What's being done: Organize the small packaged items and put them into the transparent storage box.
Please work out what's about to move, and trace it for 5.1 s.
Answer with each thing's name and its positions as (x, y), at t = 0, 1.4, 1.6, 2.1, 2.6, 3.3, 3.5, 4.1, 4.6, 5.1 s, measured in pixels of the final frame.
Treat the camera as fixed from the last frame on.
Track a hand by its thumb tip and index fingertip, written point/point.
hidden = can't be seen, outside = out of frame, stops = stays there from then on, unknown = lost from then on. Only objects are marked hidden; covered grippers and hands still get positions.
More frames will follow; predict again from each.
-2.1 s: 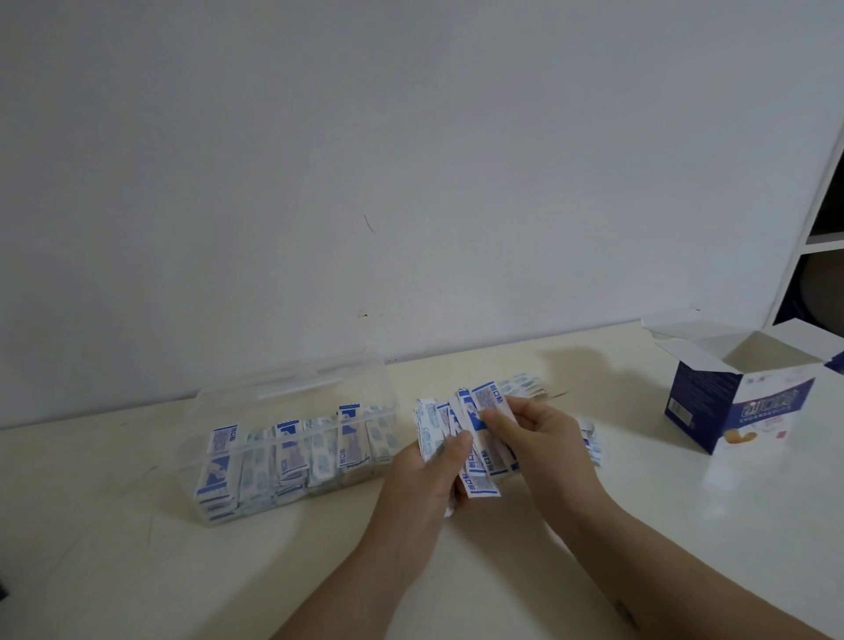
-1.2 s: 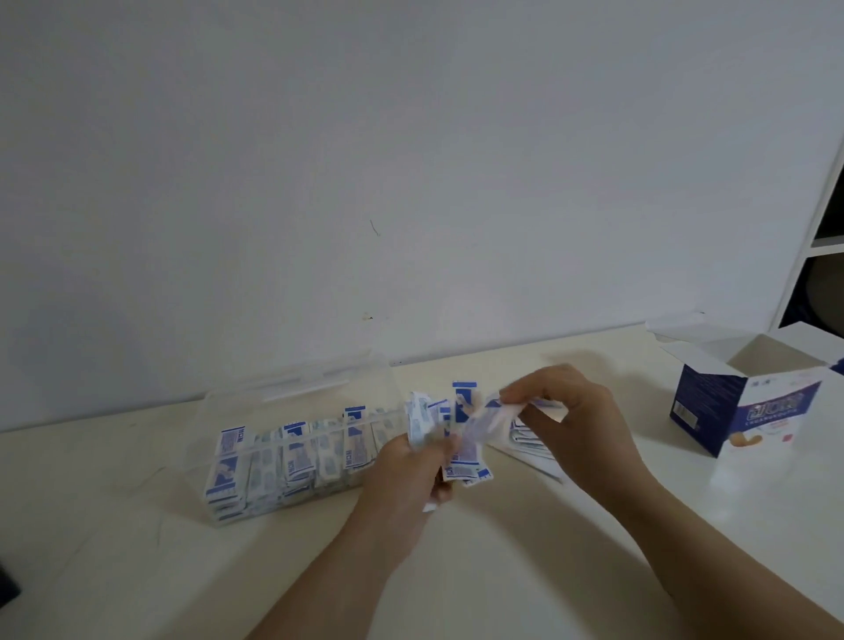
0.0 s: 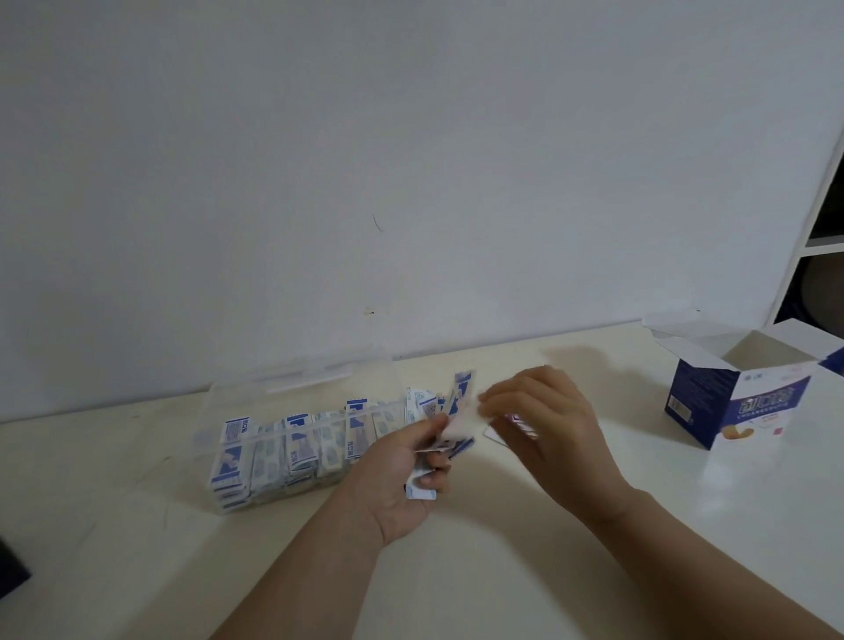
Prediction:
stack of pale blue bandage packets: (417, 412) (441, 421) (434, 420) (432, 418) (430, 417) (441, 465) (437, 458) (434, 456) (436, 458) (447, 475)
stack of dark blue and white bandage packets: (456, 416) (483, 422) (487, 432) (481, 451) (475, 448) (463, 468) (458, 459) (456, 456) (452, 451) hidden
small bunch of pale blue bandage packets: (523, 387) (523, 387) (523, 387) (523, 387) (523, 387) (523, 387) (499, 390) (499, 392) (485, 385) (434, 484)
left hand: (453, 423)/(462, 427) (475, 423)/(470, 399) (465, 420)/(469, 422) (458, 418)/(467, 415) (445, 411)/(465, 427) (462, 431)/(490, 447) (453, 424)/(481, 435) (452, 423)/(479, 431) (446, 409)/(473, 434) (460, 420)/(495, 440)
right hand: (488, 398)/(485, 406) (465, 434)/(461, 403) (461, 440)/(465, 392) (462, 432)/(460, 407) (478, 419)/(459, 405) (511, 359)/(494, 356) (515, 400)/(498, 374) (510, 391)/(509, 391) (505, 367)/(492, 368) (474, 460)/(441, 464)

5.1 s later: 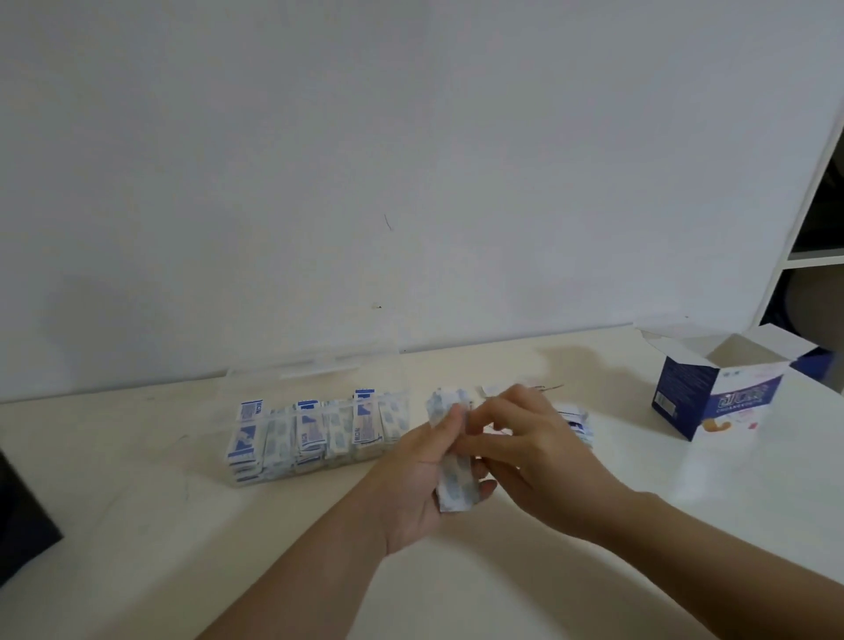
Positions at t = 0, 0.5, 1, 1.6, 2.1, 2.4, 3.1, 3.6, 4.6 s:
stack of pale blue bandage packets: (454, 451) (351, 483) (333, 487) (319, 494) (309, 475) (309, 470) (218, 312) (268, 344) (264, 445)
stack of dark blue and white bandage packets: hidden hidden hidden hidden hidden hidden (189, 307) (127, 320) (161, 352)
left hand: (467, 402)/(497, 421) (382, 473)/(400, 435) (364, 504)/(367, 453) (362, 498)/(374, 475) (367, 473)/(375, 479) (369, 468)/(375, 481) (282, 340)/(290, 338) (228, 351)/(211, 324) (229, 389)/(226, 361)
right hand: (478, 439)/(448, 442) (358, 473)/(339, 459) (305, 507)/(294, 446) (322, 485)/(298, 455) (333, 427)/(299, 420) (332, 436)/(286, 391) (250, 324)/(251, 340) (291, 342)/(292, 350) (284, 411)/(296, 404)

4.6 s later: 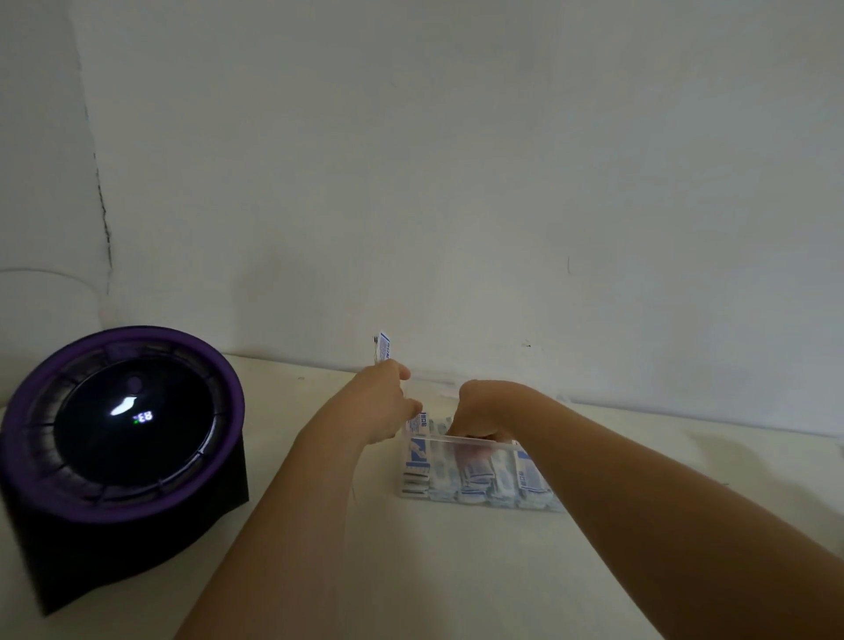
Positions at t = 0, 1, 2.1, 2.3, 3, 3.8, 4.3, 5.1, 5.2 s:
stack of dark blue and white bandage packets: (382, 348) (509, 348) (478, 443) (474, 447) (473, 463) (469, 453) stops
bunch of blue and white bandage packets: (736, 527) (736, 527) (736, 527) (736, 527) (736, 527) (736, 527) (693, 501) (666, 490) (670, 484)
left hand: (418, 398)/(408, 367) (515, 355)/(511, 318) (437, 392)/(446, 376) (439, 393)/(447, 377) (437, 397)/(447, 383) (643, 469)/(665, 468) (646, 567)/(652, 556) (633, 563)/(641, 546) (627, 550)/(628, 519)
right hand: (450, 431)/(458, 427) (523, 303)/(497, 280) (472, 437)/(478, 437) (471, 436)/(482, 435) (465, 469)/(463, 444) (713, 489)/(710, 488) (701, 476)/(677, 442) (695, 494)/(666, 496) (691, 495)/(664, 486)

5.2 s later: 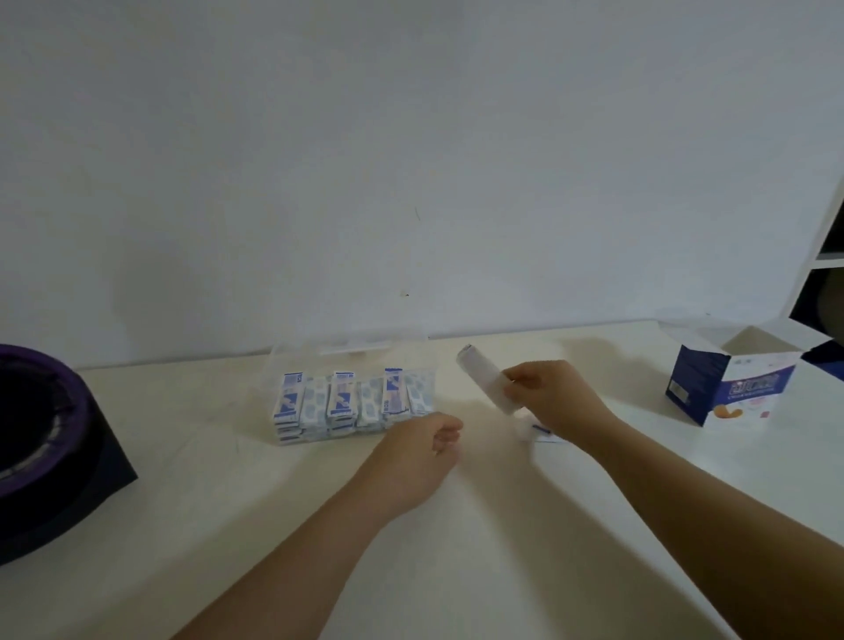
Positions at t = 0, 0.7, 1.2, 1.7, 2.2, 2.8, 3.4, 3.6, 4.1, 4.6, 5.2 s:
bunch of blue and white bandage packets: (491, 379) (438, 399) (429, 421) (426, 434) (392, 419) (394, 424) (382, 416) (380, 418) (403, 424) (362, 418) (415, 438)
loose pile of mixed bandage packets: (546, 433) (546, 433) (546, 433) (553, 422) (456, 443) (449, 457) stops
left hand: (457, 438)/(465, 415) (422, 404)/(430, 384) (446, 396)/(464, 400) (438, 409)/(453, 398) (409, 396)/(417, 391) (397, 384)/(423, 396) (370, 378)/(406, 378) (373, 378)/(400, 379) (416, 396)/(431, 396) (378, 391)/(386, 385) (410, 382)/(443, 404)
right hand: (510, 383)/(493, 382) (452, 408)/(451, 413) (435, 435)/(420, 430) (570, 425)/(546, 398) (472, 433)/(460, 428) (479, 402)/(482, 430) (465, 438)/(461, 436) (473, 428)/(467, 436) (436, 411)/(430, 419) (477, 445)/(465, 446) (461, 401)/(447, 407)

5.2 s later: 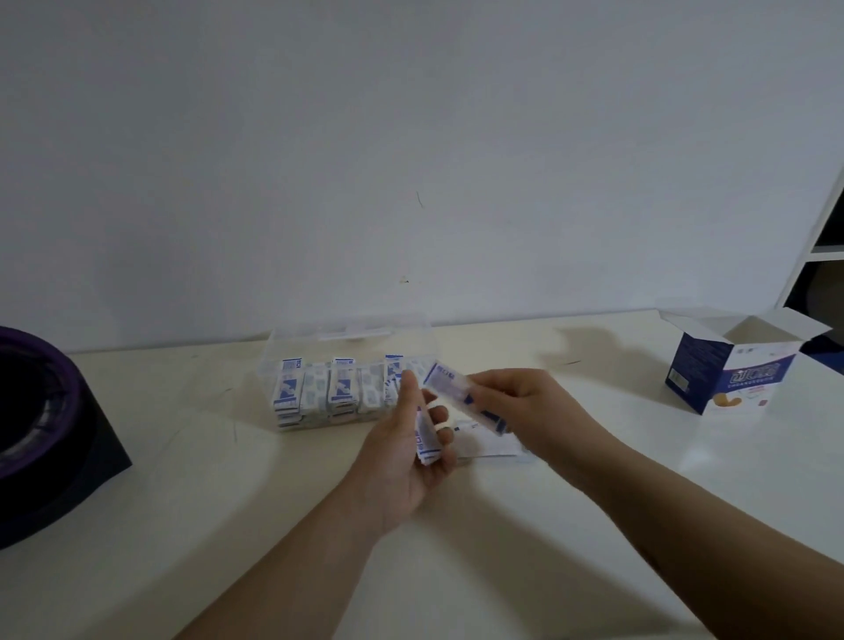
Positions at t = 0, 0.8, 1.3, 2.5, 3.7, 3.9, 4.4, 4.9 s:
bunch of blue and white bandage packets: (421, 425) (370, 406) (437, 407) (442, 422) (376, 402) (374, 403) (416, 408) (393, 412)
left hand: (416, 368)/(449, 391) (386, 379)/(394, 378) (470, 402)/(472, 397) (462, 387)/(483, 399) (393, 370)/(399, 366) (390, 376)/(396, 369) (450, 377)/(457, 383) (411, 379)/(425, 377)
right hand: (467, 388)/(454, 394) (479, 417)/(467, 417) (468, 394)/(452, 394) (455, 395)/(444, 422) (486, 456)/(470, 418) (480, 440)/(477, 444) (439, 393)/(445, 401) (489, 448)/(484, 442)

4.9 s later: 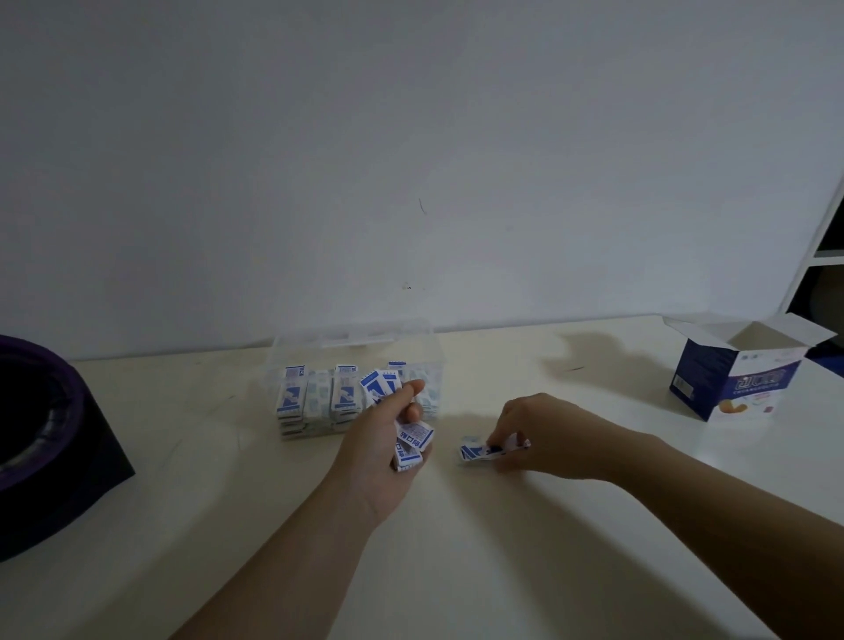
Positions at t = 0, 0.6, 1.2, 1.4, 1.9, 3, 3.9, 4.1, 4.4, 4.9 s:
bunch of blue and white bandage packets: (397, 420) (400, 420) (418, 438) (423, 436) (389, 426) (417, 432) (360, 396) (362, 395) (363, 393) (356, 391)
loose pile of mixed bandage packets: (489, 453) (489, 453) (489, 453) (489, 453) (489, 453) (463, 417) (396, 387) (396, 386) (395, 386) (389, 383)
left hand: (415, 387)/(428, 384) (416, 389)/(429, 386) (434, 380)/(452, 404) (441, 379)/(462, 396) (400, 378)/(412, 374) (453, 409)/(444, 418) (385, 370)/(373, 388) (387, 370)/(376, 385) (388, 368)/(377, 384) (381, 362)/(373, 380)
right hand: (493, 456)/(488, 449) (480, 449)/(480, 446) (477, 373)/(458, 367) (443, 429)/(420, 424) (501, 472)/(495, 430) (449, 423)/(453, 436) (537, 452)/(538, 439) (536, 451)/(546, 439) (547, 453)/(550, 449) (487, 480)/(479, 435)

